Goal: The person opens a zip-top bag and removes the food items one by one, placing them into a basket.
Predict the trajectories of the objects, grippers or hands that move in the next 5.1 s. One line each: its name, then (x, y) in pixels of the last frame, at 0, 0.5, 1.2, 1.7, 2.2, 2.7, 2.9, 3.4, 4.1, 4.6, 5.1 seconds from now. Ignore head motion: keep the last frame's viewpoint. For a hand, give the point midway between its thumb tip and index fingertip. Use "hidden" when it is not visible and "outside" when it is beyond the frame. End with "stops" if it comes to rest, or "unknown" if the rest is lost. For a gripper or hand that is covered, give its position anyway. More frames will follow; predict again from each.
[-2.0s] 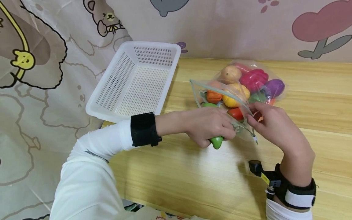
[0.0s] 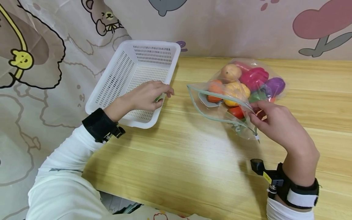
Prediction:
small orange pumpkin: (216, 92) (216, 92) (216, 92) (216, 92) (216, 92) hidden hidden hidden hidden hidden (229, 104)
left hand: (169, 96) (166, 92) (179, 92) (206, 105) (220, 109) (232, 105) (230, 104) (231, 102) (230, 95) (232, 94) (240, 106)

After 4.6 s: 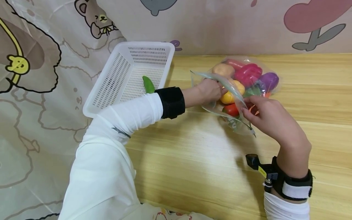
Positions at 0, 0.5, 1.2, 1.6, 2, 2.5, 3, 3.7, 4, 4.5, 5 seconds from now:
small orange pumpkin: hidden (222, 101) (213, 104) (206, 104) (184, 102) (158, 92) (149, 93) (114, 100) stops
left hand: (226, 91) (234, 102) (220, 108) (212, 110) (191, 108) (165, 95) (153, 95) (170, 91) (205, 105) (226, 109) (239, 116)

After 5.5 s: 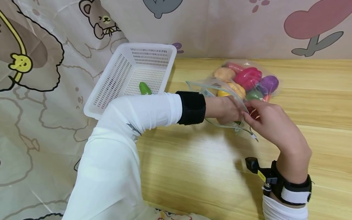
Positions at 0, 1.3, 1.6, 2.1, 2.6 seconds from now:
orange toy carrot: (264, 101) (259, 107) (256, 110) (235, 114) (232, 113)
left hand: (237, 119) (237, 122) (241, 123) (233, 117) (238, 112)

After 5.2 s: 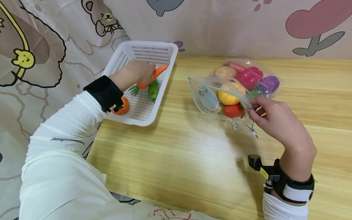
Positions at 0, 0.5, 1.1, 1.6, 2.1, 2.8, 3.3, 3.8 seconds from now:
yellow pumpkin: (231, 94) (231, 94) (231, 94) (231, 94) (236, 94) (232, 98) (227, 102) hidden
left hand: (153, 75) (176, 77) (222, 109) (236, 109) (247, 99) (233, 100) (236, 97) unknown

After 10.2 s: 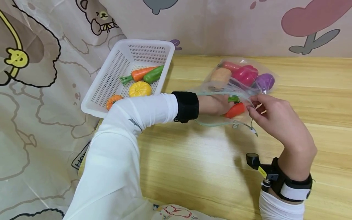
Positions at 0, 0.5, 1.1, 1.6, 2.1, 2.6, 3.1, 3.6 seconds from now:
green chili pepper: (231, 99) (222, 105) (204, 108) (175, 99) (149, 83) (150, 75) (144, 71) (144, 71)
left hand: (234, 106) (230, 107) (209, 108) (180, 100) (154, 86) (154, 75) (157, 80) (179, 103)

